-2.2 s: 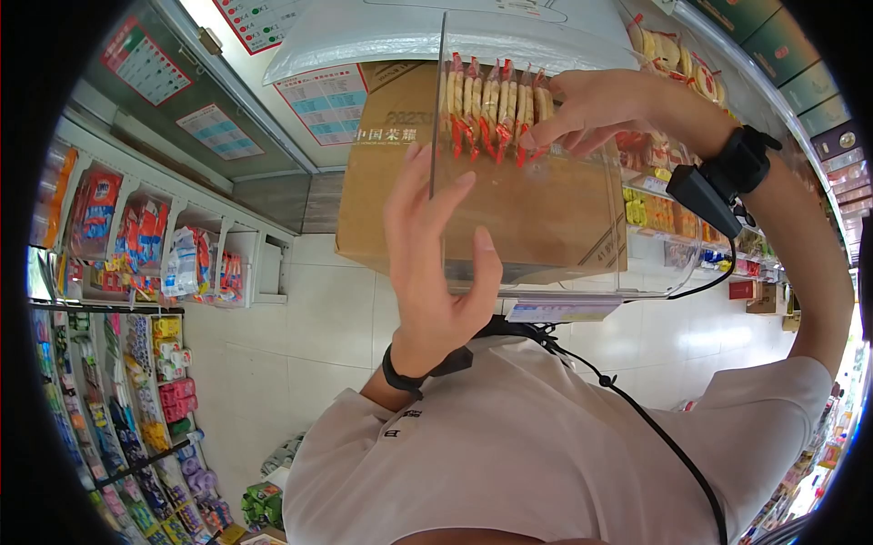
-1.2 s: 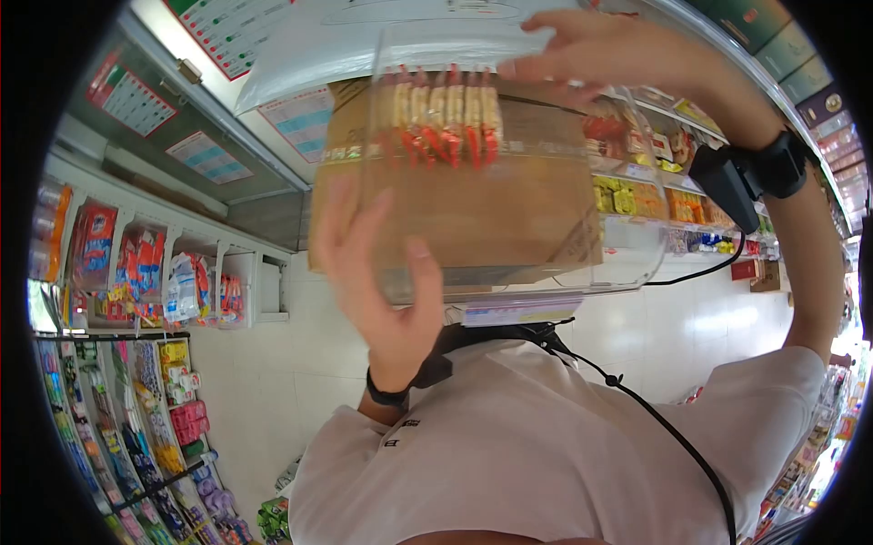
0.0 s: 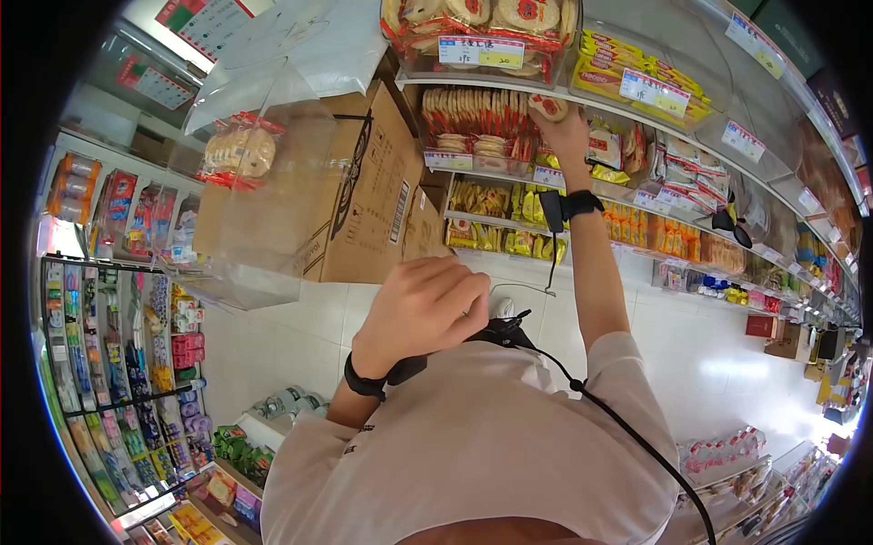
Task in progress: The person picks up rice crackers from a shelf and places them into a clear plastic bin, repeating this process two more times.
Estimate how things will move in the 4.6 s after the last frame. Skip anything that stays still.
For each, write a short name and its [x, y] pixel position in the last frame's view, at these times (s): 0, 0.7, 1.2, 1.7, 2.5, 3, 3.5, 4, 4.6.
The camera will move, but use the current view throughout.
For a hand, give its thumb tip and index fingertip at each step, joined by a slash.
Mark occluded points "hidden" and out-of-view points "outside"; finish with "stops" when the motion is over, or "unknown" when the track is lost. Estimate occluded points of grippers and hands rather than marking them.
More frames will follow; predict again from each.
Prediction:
stack of rice cracker packs: [550, 106] [596, 131] [539, 185] [516, 194] [436, 202] [410, 201] [463, 189] [468, 206] [438, 220]
left hand: [472, 291]/[479, 287] [478, 230]/[474, 228] [513, 188]/[522, 199] [470, 165]/[506, 175] [439, 200]/[437, 182] [413, 195]/[410, 179] [458, 186]/[459, 172] [482, 203]/[466, 175] [448, 213]/[431, 188]
right hand: [530, 111]/[565, 98] [582, 127]/[616, 128] [524, 200]/[547, 175] [545, 210]/[554, 194] [579, 120]/[600, 129] [580, 133]/[592, 135] [484, 213]/[495, 186] [482, 243]/[506, 194] [564, 136]/[579, 138]

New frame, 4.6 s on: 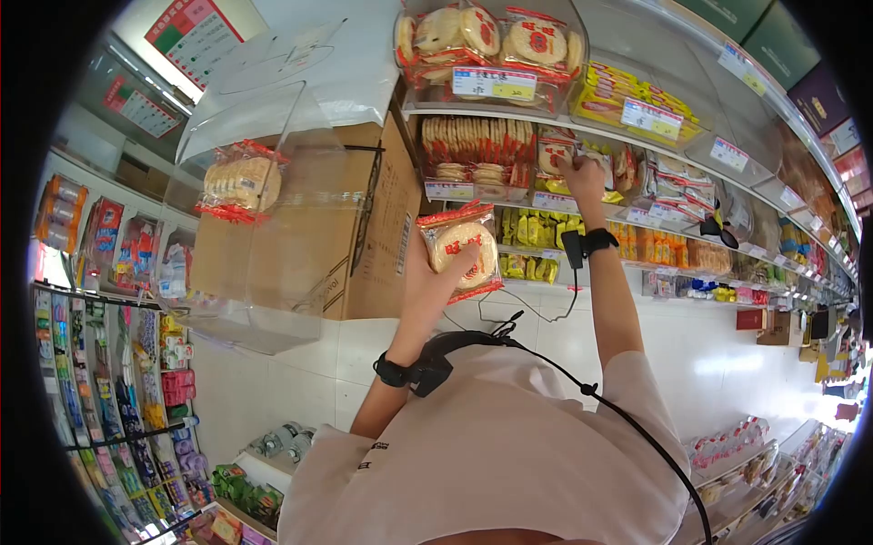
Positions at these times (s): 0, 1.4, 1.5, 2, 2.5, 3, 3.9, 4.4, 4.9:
stack of rice cracker packs: [462, 252] [458, 279] [449, 305] [402, 392] [299, 445] [278, 391] [179, 227] [286, 168] [286, 179]
left hand: [473, 245]/[452, 220] [475, 336]/[399, 238] [469, 373]/[376, 267] [408, 436]/[334, 334] [253, 460]/[225, 361] [248, 459]/[192, 294] [188, 371]/[161, 293] [211, 365]/[199, 328] [214, 359]/[204, 330]
right hand: [559, 160]/[573, 162] [507, 332]/[497, 228] [505, 359]/[480, 225] [444, 422]/[374, 328] [308, 477]/[288, 391] [275, 471]/[283, 357] [131, 258]/[171, 191] [256, 180]/[288, 138] [242, 173]/[293, 168]

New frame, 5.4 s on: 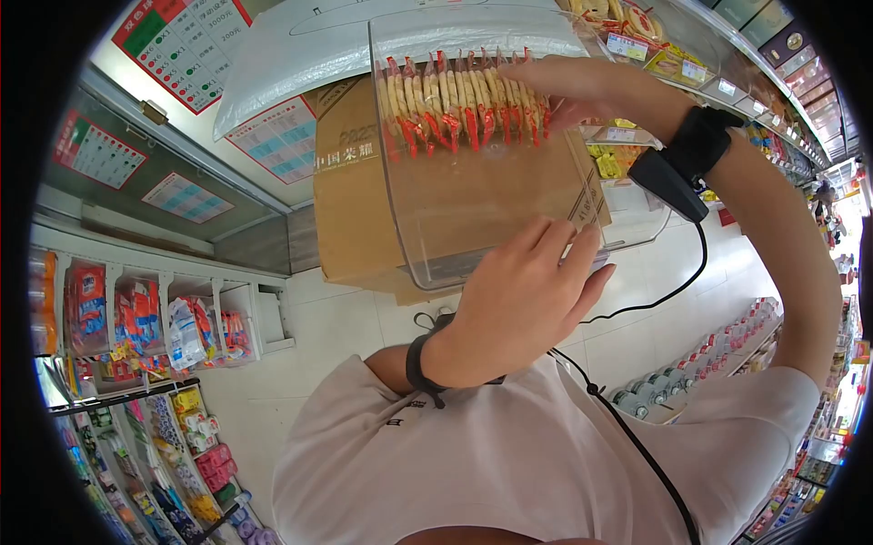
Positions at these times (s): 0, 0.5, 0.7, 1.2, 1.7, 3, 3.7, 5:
round rice cracker pack: hidden hidden hidden hidden hidden [655, 100] [669, 141] [566, 93]
left hand: [597, 271]/[597, 234] [597, 265]/[592, 232] [595, 266]/[589, 231] [593, 268]/[592, 233] [598, 240]/[590, 231] [735, 241]/[722, 241] [705, 224]/[702, 172] [636, 247]/[631, 213]
right hand: [498, 73]/[507, 92] [514, 73]/[517, 101] [509, 73]/[515, 100] [529, 29]/[550, 9] [725, 112]/[707, 108] [660, 100]/[665, 98] [697, 160]/[705, 150] [597, 94]/[564, 81]

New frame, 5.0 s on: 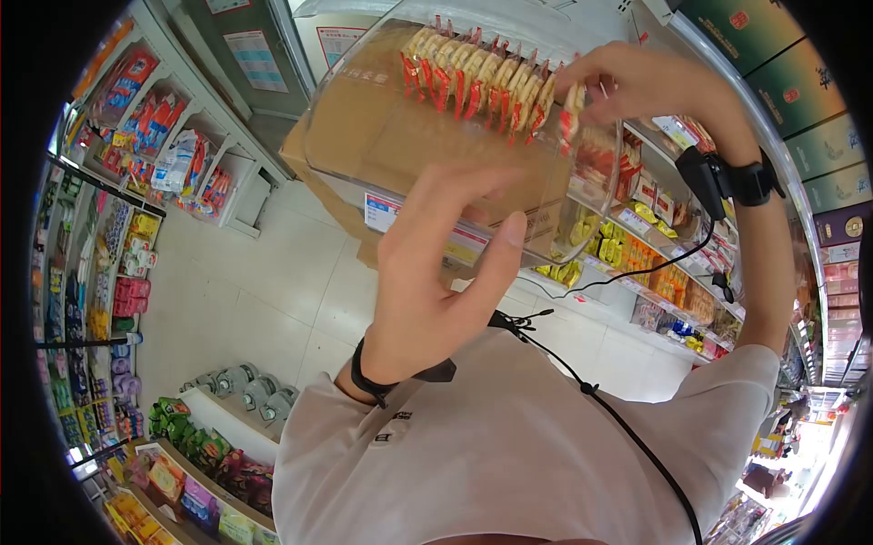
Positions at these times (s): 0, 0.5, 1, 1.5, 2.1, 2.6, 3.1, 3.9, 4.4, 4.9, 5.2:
round rice cracker pack: [572, 114] [551, 120] [551, 120] [551, 120] [551, 120] [551, 120] [556, 119] hidden hidden hidden [559, 112]
round rice cracker pack: hidden hidden hidden [688, 216] [703, 233] [746, 199] [639, 77] [582, 119] [582, 123] [576, 127] [575, 126]
left hand: [506, 225]/[511, 179] [518, 218]/[533, 183] [523, 214]/[526, 198] [506, 185]/[490, 178] [561, 198]/[542, 192] [627, 143]/[616, 142] [556, 120]/[531, 112] [553, 108]/[552, 99] [546, 121]/[568, 84] [552, 121]/[583, 90] [624, 78]/[598, 51]
right hand: [591, 115]/[567, 93] [563, 82]/[554, 72] [769, 158]/[752, 147] [677, 222]/[680, 212] [708, 248]/[712, 236] [770, 224]/[770, 197] [660, 61]/[647, 51] [591, 80]/[589, 71] [690, 76]/[673, 61] [708, 247]/[701, 237] [675, 248]/[669, 242]

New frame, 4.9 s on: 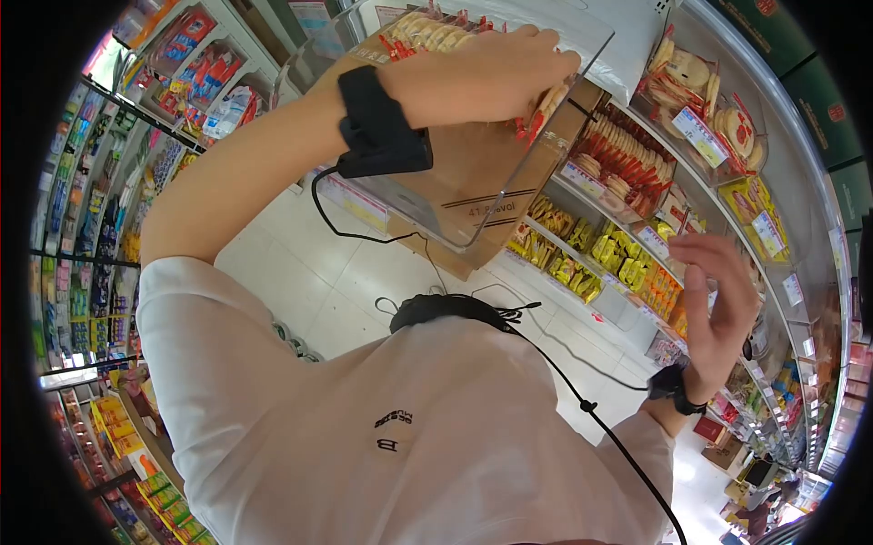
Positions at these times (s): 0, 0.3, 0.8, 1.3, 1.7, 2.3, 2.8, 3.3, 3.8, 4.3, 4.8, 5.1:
clear plastic bin: [443, 136] [443, 136] [443, 136] [444, 111] [449, 109] stops
row of rice cracker packs: [426, 35] [426, 35] [426, 35] [442, 49] stops
left hand: [523, 101]/[560, 69] [495, 21]/[498, 5] [254, 93]/[249, 75] [288, 102]/[294, 76] [290, 101]/[315, 84] [275, 148]/[282, 136] [283, 162]/[282, 151] [283, 161]/[283, 149] [276, 166]/[273, 153] [272, 168]/[271, 156] [261, 175]/[258, 164] [264, 185]/[266, 179]
right hand: [690, 269]/[681, 254] [658, 267]/[652, 259] [620, 192]/[621, 169] [598, 145]/[578, 131] [582, 152]/[581, 137] [476, 76]/[447, 68] [478, 82]/[482, 87] [501, 91]/[515, 108] [490, 96]/[512, 110] [403, 69]/[436, 85] [361, 67]/[391, 67] outside

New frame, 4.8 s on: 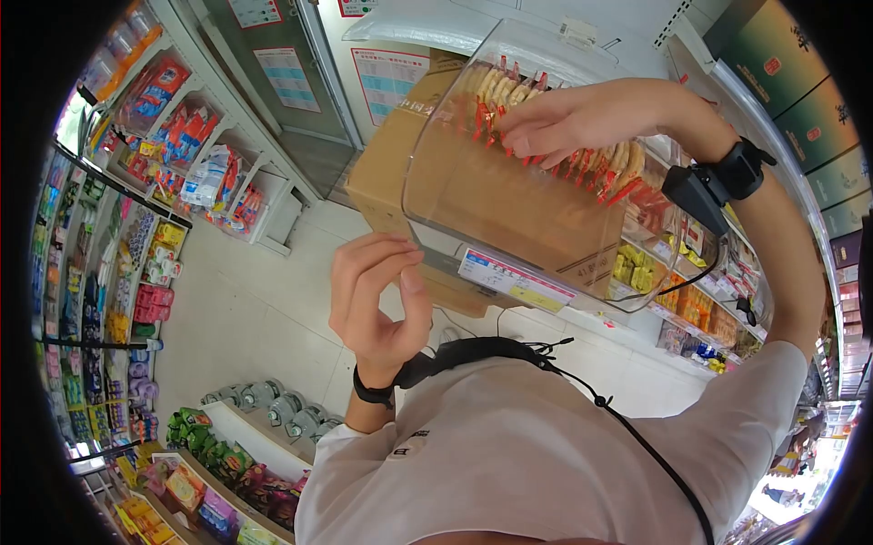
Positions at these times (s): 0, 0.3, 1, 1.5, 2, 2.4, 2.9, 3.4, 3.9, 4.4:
round rice cracker pack: hidden hidden hidden [731, 152] [731, 152] [731, 152] [730, 155] [735, 223] [678, 231] [680, 223]
round rice cracker pack: hidden hidden hidden [746, 171] [746, 171] [746, 171] [746, 171] [746, 171] [748, 170] [755, 208]
left hand: [407, 267]/[411, 256] [430, 282]/[440, 276] [661, 407]/[679, 393] [744, 293]/[743, 290] [737, 268]/[735, 264] [723, 264]/[721, 258] [714, 265]/[712, 258] [731, 242]/[728, 216] [696, 249]/[683, 225] [696, 232]/[687, 214]
right hand: [520, 146]/[506, 137] [570, 71]/[535, 64] [787, 312]/[774, 309] [755, 304]/[751, 308] [759, 271]/[766, 280] [763, 182]/[770, 158] [731, 163]/[739, 131] [739, 229]/[748, 206] [747, 172]/[757, 165] [746, 229]/[758, 207]

